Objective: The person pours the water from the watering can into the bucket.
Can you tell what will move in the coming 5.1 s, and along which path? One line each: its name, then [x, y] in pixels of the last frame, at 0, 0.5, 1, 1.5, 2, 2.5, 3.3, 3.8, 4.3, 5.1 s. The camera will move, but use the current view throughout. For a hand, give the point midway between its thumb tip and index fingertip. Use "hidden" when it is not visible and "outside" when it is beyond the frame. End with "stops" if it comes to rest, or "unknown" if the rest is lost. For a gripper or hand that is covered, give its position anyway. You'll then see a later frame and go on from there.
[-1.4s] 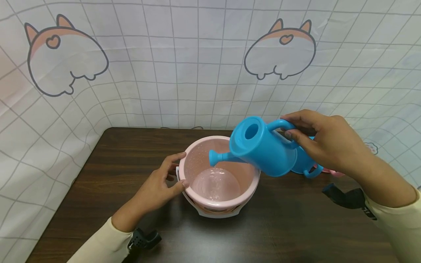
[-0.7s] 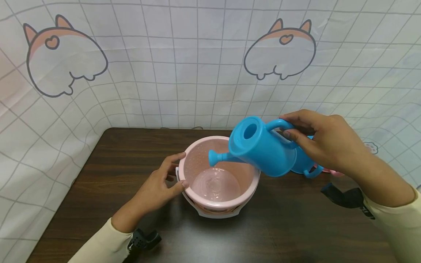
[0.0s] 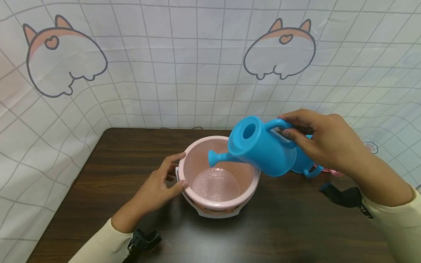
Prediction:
blue watering can: [261, 147] [261, 147] [261, 147] [260, 146] [259, 146] [258, 146] [257, 146] [255, 146] [252, 148] [249, 148]
right hand: [280, 127] [278, 127] [277, 126] [276, 126] [274, 124] [271, 123] [267, 122] [262, 123] [253, 123] [245, 126]

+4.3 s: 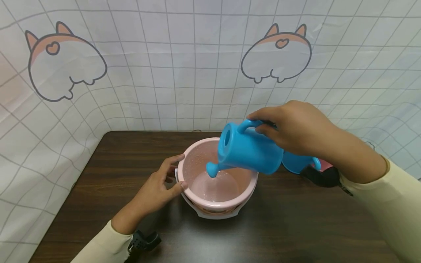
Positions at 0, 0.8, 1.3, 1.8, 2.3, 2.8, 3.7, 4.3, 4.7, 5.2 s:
right hand: [250, 126] [243, 128] [237, 130] [233, 131] [234, 132] [233, 133] [233, 133] [235, 132] stops

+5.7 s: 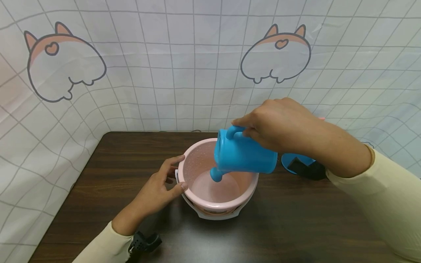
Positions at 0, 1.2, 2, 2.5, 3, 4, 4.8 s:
blue watering can: [245, 152] [254, 149] [272, 150] [280, 147] [277, 144] [273, 149] [273, 152]
right hand: [237, 130] [263, 130] [300, 146] [306, 151] [295, 154] [283, 161] [280, 166]

